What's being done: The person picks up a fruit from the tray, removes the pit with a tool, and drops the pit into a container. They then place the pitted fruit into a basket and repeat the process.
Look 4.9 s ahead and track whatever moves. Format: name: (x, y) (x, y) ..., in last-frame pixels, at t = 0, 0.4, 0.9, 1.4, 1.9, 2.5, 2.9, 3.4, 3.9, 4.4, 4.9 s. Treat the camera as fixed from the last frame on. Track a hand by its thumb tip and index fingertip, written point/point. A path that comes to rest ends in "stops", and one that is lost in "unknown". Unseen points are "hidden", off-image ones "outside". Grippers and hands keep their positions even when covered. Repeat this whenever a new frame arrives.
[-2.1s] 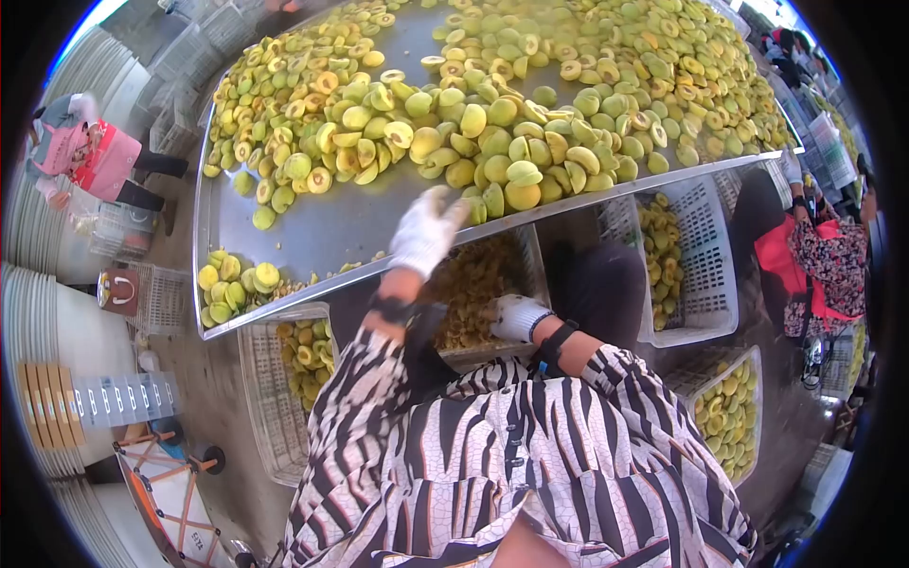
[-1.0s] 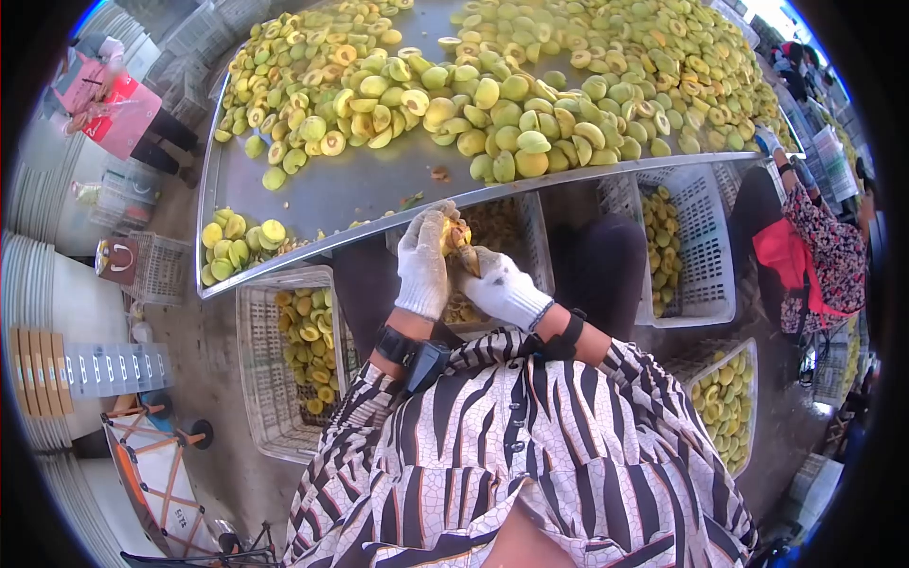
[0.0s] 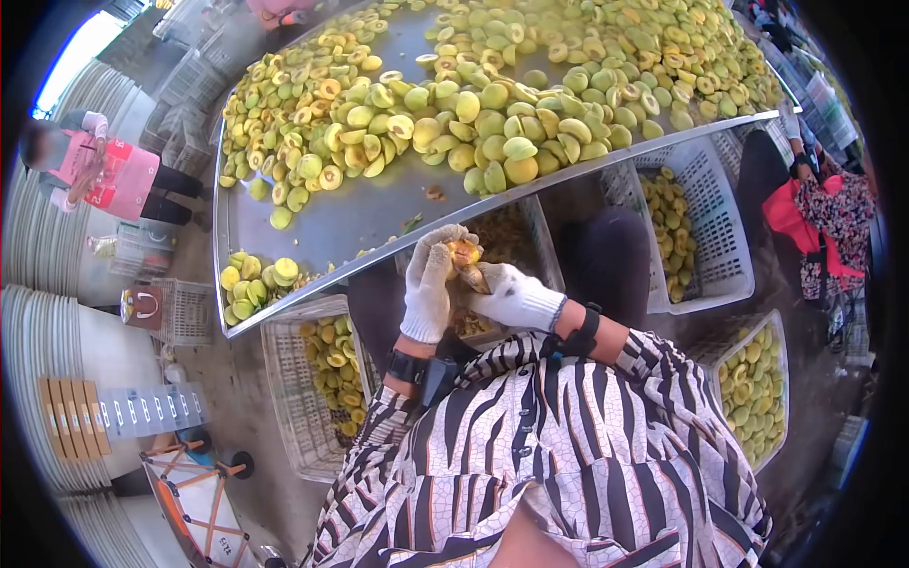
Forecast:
small pitting knife: (473, 278) (475, 288) (468, 288) (463, 284) (466, 276) (495, 280) (484, 280) (473, 260) (477, 258) (457, 263) (464, 277)
yellow-green peach half: hidden hidden hidden hidden hidden hidden hidden hidden (375, 226) (431, 249) (443, 259)
left hand: (440, 244)/(458, 233) (448, 232)/(473, 250) (435, 227)/(458, 250) (434, 224)/(460, 247) (425, 210)/(452, 231) (296, 283)/(296, 281) (421, 163)/(395, 161) (438, 158)/(418, 148) (347, 202)/(372, 196) (387, 224)/(429, 223) (397, 219)/(442, 238)
right hand: (468, 301)/(468, 288) (469, 307)/(474, 299) (460, 315)/(463, 315) (455, 313)/(454, 311) (458, 300)/(461, 296) (510, 286)/(508, 278) (489, 294)/(494, 280) (476, 275)/(482, 262) (470, 271)/(478, 258) (454, 280)/(462, 265) (455, 295)/(458, 286)

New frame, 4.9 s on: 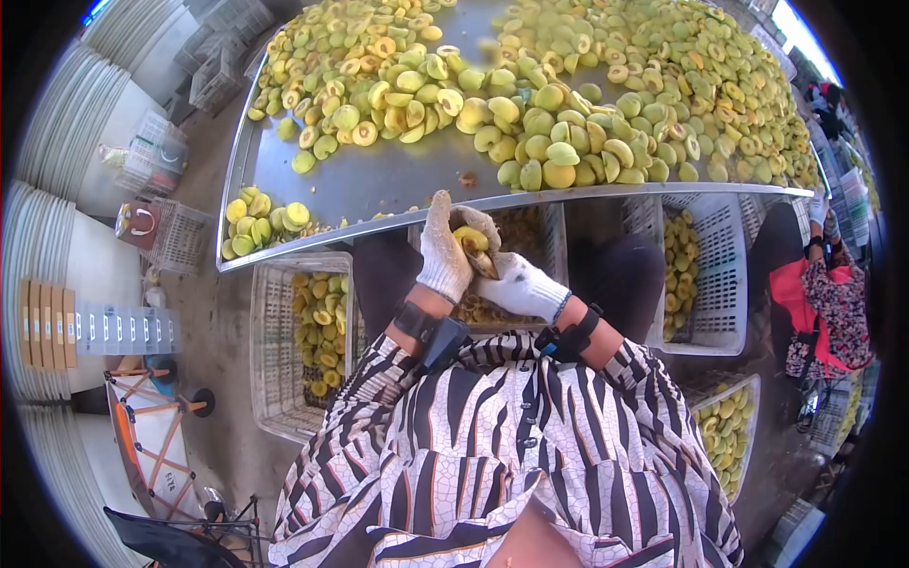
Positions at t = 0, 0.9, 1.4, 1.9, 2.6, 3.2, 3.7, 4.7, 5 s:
small pitting knife: (483, 264) (503, 273) (505, 267) (511, 265) (503, 292) (504, 270) (504, 248) (488, 270) (491, 282)
yellow-green peach half: hidden hidden hidden hidden hidden (469, 155) (407, 202) (475, 245) (485, 260)
left hand: (434, 190)/(475, 220) (478, 157)/(461, 138) (460, 192)/(447, 181) (434, 164)/(429, 157) (496, 145)/(473, 137) (467, 136)/(470, 139) (379, 181)/(401, 175) (448, 201)/(483, 230) (485, 212)/(500, 250)
right hand: (471, 280)/(474, 272) (503, 291)/(504, 276) (506, 282)/(506, 269) (511, 281)/(517, 272) (503, 305)/(507, 293) (508, 283)/(517, 272) (494, 258)/(507, 250) (479, 289)/(484, 278) (484, 301)/(494, 298)

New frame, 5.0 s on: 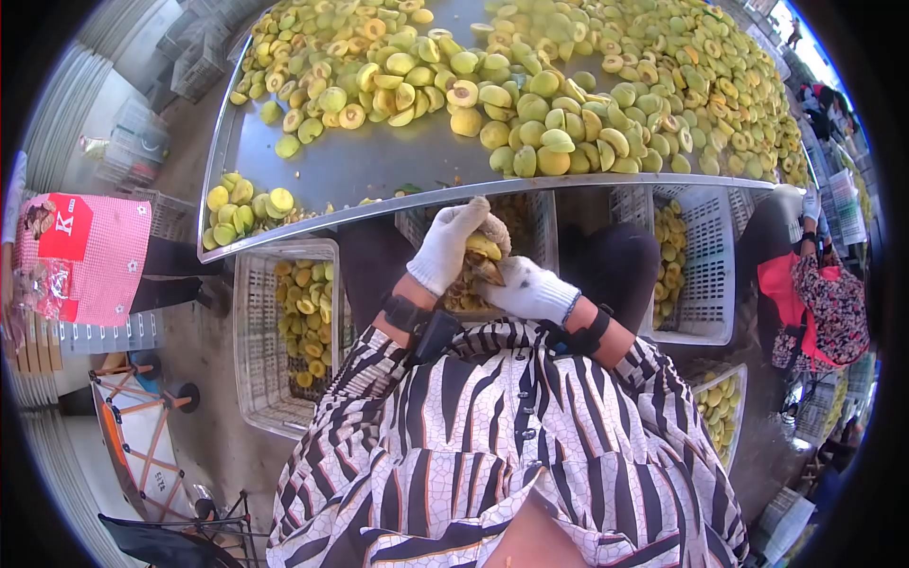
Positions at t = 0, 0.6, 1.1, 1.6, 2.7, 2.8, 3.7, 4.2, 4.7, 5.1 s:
small pitting knife: (486, 271) (490, 273) (496, 263) (511, 245) (492, 260) (492, 262) (496, 263) (510, 242) (488, 244) (488, 259)
yellow-green peach half: (481, 248) (463, 232) hidden hidden hidden hidden hidden hidden hidden hidden
yellow-green peach half: (466, 121) (466, 121) (466, 121) (451, 132) (476, 233) (479, 234) hidden hidden hidden hidden
yellow-green peach half: (462, 94) (462, 94) (462, 94) (462, 94) (462, 94) (462, 94) (462, 94) (440, 141) (469, 223) (473, 234)
left hand: (482, 198)/(496, 238) (438, 181)/(480, 212) (426, 138)/(394, 121) (442, 115)/(450, 113) (452, 188)/(485, 210) (454, 186)/(489, 210) (339, 183)/(321, 168) (441, 124)/(442, 125) (443, 186)/(480, 205) (445, 191)/(482, 217)
right hand: (478, 291)/(488, 287) (492, 307)/(492, 313) (495, 277)/(499, 269) (505, 256)/(510, 250) (483, 273)/(486, 262) (477, 284)/(476, 278) (499, 279)/(503, 273) (505, 256)/(508, 248) (483, 260)/(493, 249) (483, 279)/(485, 266)

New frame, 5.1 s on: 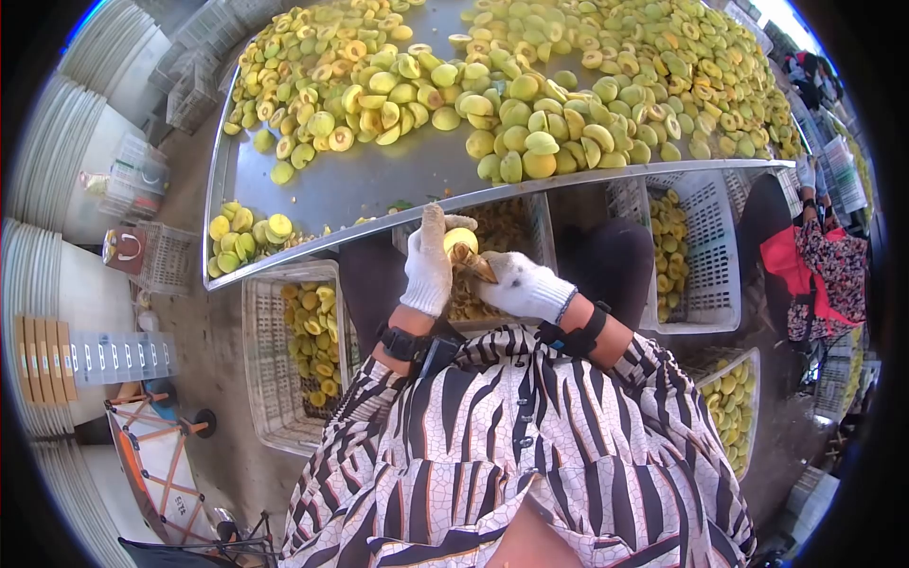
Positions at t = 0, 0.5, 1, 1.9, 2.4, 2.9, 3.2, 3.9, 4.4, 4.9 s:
small pitting knife: (480, 267) (481, 283) (485, 281) (500, 258) (483, 235) (494, 248) (496, 262) (501, 263) (484, 271) (479, 280)
yellow-green peach half: (460, 244) (471, 259) (451, 247) hidden hidden hidden hidden hidden hidden hidden
yellow-green peach half: (480, 143) (480, 143) (480, 143) (471, 146) (450, 207) (468, 232) (476, 249) (487, 246) (471, 253) (468, 258)
left hand: (429, 205)/(468, 227) (463, 213)/(486, 250) (421, 205)/(460, 222) (479, 150)/(456, 124) (420, 175)/(452, 183) (445, 200)/(471, 200) (459, 205)/(489, 220) (472, 205)/(497, 228) (450, 203)/(482, 228) (470, 214)/(484, 250)
right hand: (476, 287)/(479, 274) (470, 307)/(482, 308) (484, 312)/(489, 308) (499, 271)/(503, 261) (473, 250)/(484, 241) (492, 263)/(502, 251) (499, 276)/(505, 261) (498, 279)/(502, 269) (475, 296)/(488, 307) (472, 304)/(484, 310)

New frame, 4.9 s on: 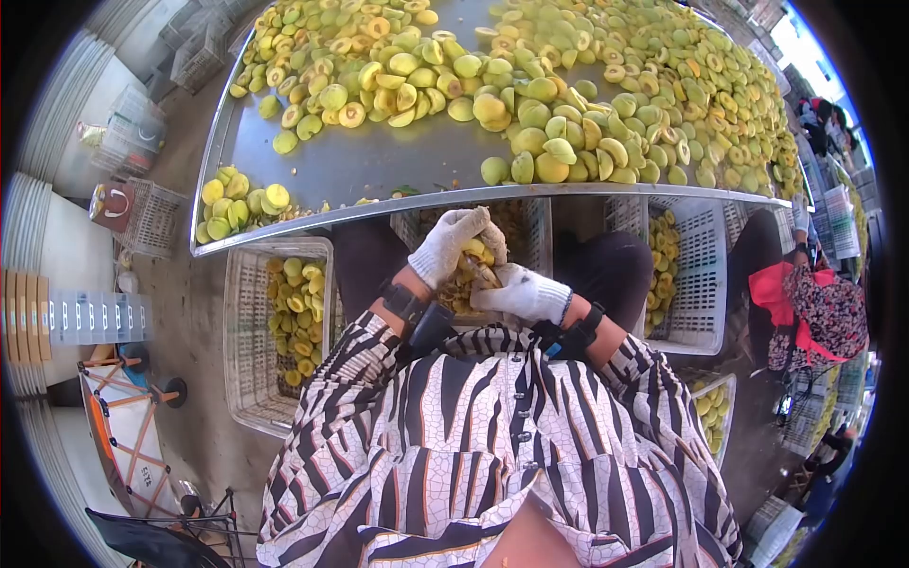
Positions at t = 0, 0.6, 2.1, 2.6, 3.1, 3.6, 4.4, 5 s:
small pitting knife: (483, 275) (498, 277) (478, 244) (478, 266) (494, 288) (494, 258) (526, 229) (491, 265)
yellow-green peach half: (476, 253) (363, 231) hidden hidden hidden hidden hidden hidden
yellow-green peach half: (523, 168) (523, 168) (461, 217) (479, 243) (471, 249) hidden hidden hidden
pale green peach half: (494, 170) (494, 170) (494, 170) (494, 170) (494, 170) (494, 170) (491, 225) (459, 240)
left hand: (485, 208)/(493, 247) (336, 199)/(352, 207) (430, 184)/(458, 188) (458, 197)/(483, 224) (462, 201)/(478, 237) (453, 162)/(431, 137) (496, 209)/(502, 202) (440, 211)/(461, 205)
right hand: (474, 299)/(484, 306) (503, 295)/(503, 283) (469, 258)/(478, 248) (465, 287)/(470, 285) (498, 319)/(500, 324) (493, 275)/(500, 265) (506, 232)/(513, 220) (473, 276)/(485, 263)

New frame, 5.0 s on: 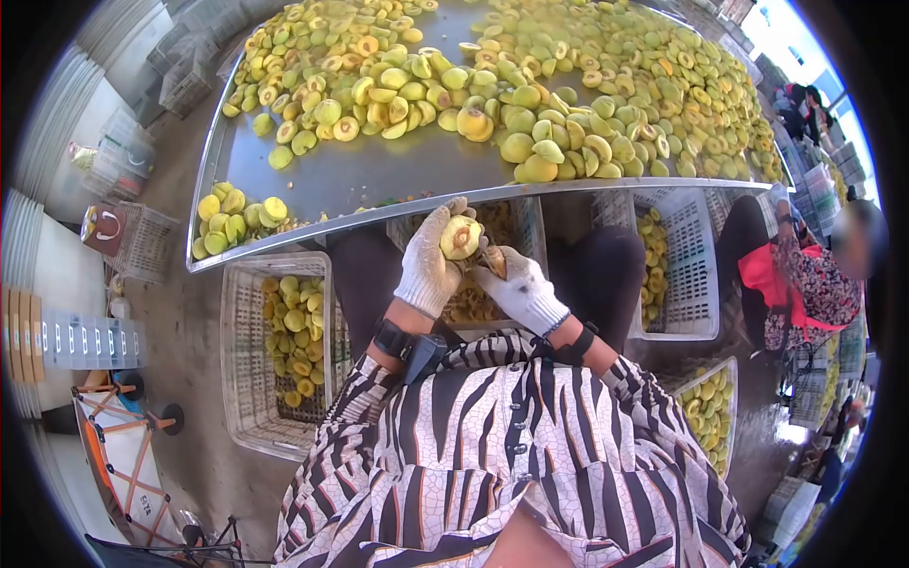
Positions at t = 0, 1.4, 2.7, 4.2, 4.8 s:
small pitting knife: (493, 260) (503, 293) (503, 252) (488, 260) (493, 272)
pale green peach half: (460, 237) (500, 271) hidden hidden hidden
blemished yellow peach half: (474, 124) (474, 124) (480, 121) (479, 234) (487, 246)
left hand: (442, 209)/(460, 204) (497, 231)/(511, 267) (487, 120)/(468, 100) (460, 203)/(472, 207) (461, 202)/(486, 215)
right hand: (476, 270)/(487, 259) (495, 316)/(489, 321) (502, 261)/(504, 253) (487, 273)/(490, 264) (483, 292)/(481, 298)

